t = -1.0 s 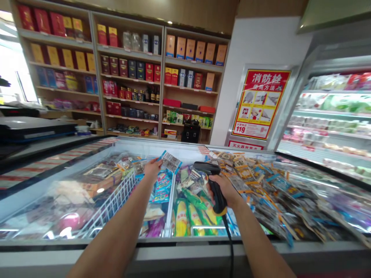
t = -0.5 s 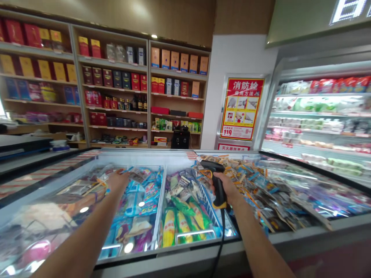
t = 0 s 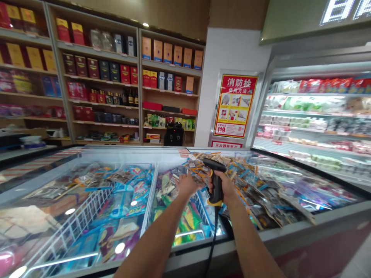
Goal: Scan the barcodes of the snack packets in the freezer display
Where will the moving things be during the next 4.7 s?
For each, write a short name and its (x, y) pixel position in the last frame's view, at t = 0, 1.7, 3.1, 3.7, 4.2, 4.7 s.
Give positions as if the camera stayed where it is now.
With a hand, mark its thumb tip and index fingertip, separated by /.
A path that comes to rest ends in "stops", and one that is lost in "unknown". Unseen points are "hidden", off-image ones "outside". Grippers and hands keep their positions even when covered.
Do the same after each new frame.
black and yellow barcode scanner: (216, 181) (217, 181) (190, 193) (205, 185) (220, 179) (214, 181)
orange-edged clear snack packet: hidden hidden (148, 169) (127, 169) (129, 173) (129, 173)
left hand: (200, 184)/(191, 174) (129, 173)/(130, 163) (149, 175)/(146, 160) (130, 176)/(131, 166) (170, 166)/(168, 158) (183, 169)/(182, 164)
right hand: (214, 171)/(212, 174) (215, 171)/(212, 176) (186, 181)/(184, 186) (202, 173)/(200, 178) (218, 169)/(216, 172) (212, 170)/(210, 176)

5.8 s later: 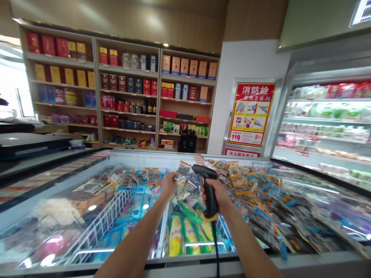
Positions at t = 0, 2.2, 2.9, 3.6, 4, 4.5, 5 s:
black and yellow barcode scanner: (209, 192) (221, 202) (239, 191) (239, 191) (231, 194) (233, 196) (215, 203)
blue-edged snack packet: hidden hidden hidden hidden (199, 178) (192, 175) (182, 167)
right hand: (206, 180)/(203, 184) (216, 188)/(214, 193) (235, 181)/(233, 185) (236, 180)/(234, 186) (228, 182)/(226, 189) (230, 184)/(228, 190) (212, 189)/(210, 196)

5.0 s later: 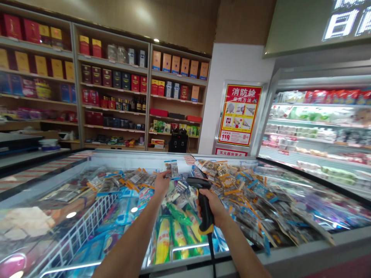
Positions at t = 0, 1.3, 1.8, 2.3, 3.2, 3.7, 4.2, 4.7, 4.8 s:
black and yellow barcode scanner: (204, 205) (248, 183) (245, 185) (246, 185) (243, 185) (243, 185) (241, 184) (201, 194) (200, 196)
blue-edged snack packet: (172, 168) (145, 172) hidden hidden hidden hidden hidden hidden hidden
tan-edged clear snack packet: hidden (212, 169) (212, 169) (212, 169) (212, 169) (199, 169) (185, 168) (171, 168) (170, 167)
left hand: (168, 179)/(170, 171) (193, 162)/(193, 158) (198, 157)/(197, 155) (194, 155)/(193, 158) (200, 184)/(200, 183) unknown
right hand: (201, 190)/(199, 197) (243, 173)/(241, 179) (242, 174)/(239, 180) (242, 174)/(239, 179) (240, 176)/(237, 181) (239, 176)/(238, 183) (238, 175)/(237, 181) (195, 179)/(195, 186) (195, 182)/(194, 190)

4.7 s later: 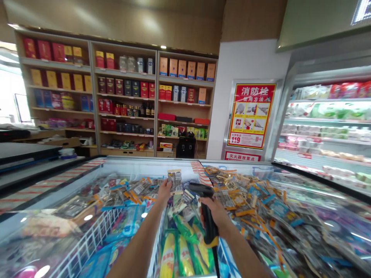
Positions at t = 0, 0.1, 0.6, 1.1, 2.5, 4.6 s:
black and yellow barcode scanner: (207, 214) (207, 216) (208, 222) (214, 213) (242, 201) (208, 203)
tan-edged clear snack packet: (175, 181) (174, 180) (172, 179) (157, 183) hidden hidden
orange-edged clear snack packet: hidden hidden hidden hidden (225, 193) (198, 195)
left hand: (174, 182)/(175, 179) (172, 180)/(173, 178) (170, 179)/(171, 176) (159, 186)/(155, 176) (211, 182)/(203, 177) (187, 195)/(189, 189)
right hand: (201, 195)/(200, 203) (200, 199)/(199, 208) (202, 204)/(199, 209) (210, 198)/(209, 206) (237, 187)/(235, 196) (206, 190)/(204, 197)

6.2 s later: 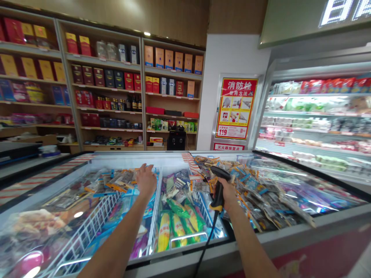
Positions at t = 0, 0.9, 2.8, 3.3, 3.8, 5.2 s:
black and yellow barcode scanner: (219, 188) (197, 193) (231, 188) (236, 187) (210, 175) (188, 195)
orange-edged clear snack packet: (201, 186) (167, 174) hidden hidden hidden hidden
orange-edged clear snack packet: hidden hidden hidden (219, 186) (191, 166) (176, 165)
left hand: (153, 175)/(155, 167) (163, 180)/(161, 174) (148, 178)/(142, 172) (223, 197)/(222, 185) (184, 159)/(186, 160) (174, 173)/(173, 169)
right hand: (218, 178)/(217, 184) (195, 181)/(193, 188) (230, 177)/(229, 182) (234, 177)/(233, 182) (207, 166)/(206, 174) (188, 181)/(185, 186)

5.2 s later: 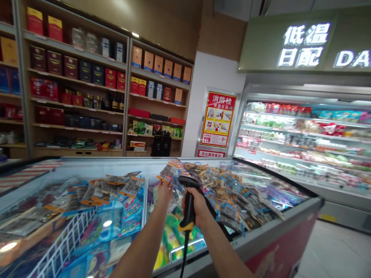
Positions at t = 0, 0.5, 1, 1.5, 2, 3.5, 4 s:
black and yellow barcode scanner: (189, 202) (194, 197) (214, 192) (212, 193) (211, 195) (209, 195) (213, 193)
orange-edged clear snack packet: (168, 173) (172, 173) (137, 183) (143, 184) stops
orange-edged clear snack packet: hidden hidden hidden hidden hidden (189, 173) (170, 174)
left hand: (168, 181)/(166, 177) (169, 180)/(168, 175) (149, 177)/(140, 171) (187, 178)/(184, 172) unknown
right hand: (188, 188)/(185, 193) (193, 184)/(191, 190) (212, 182)/(214, 188) (212, 184)/(212, 190) (211, 186)/(208, 191) (211, 186)/(207, 188) (214, 186)/(211, 189)

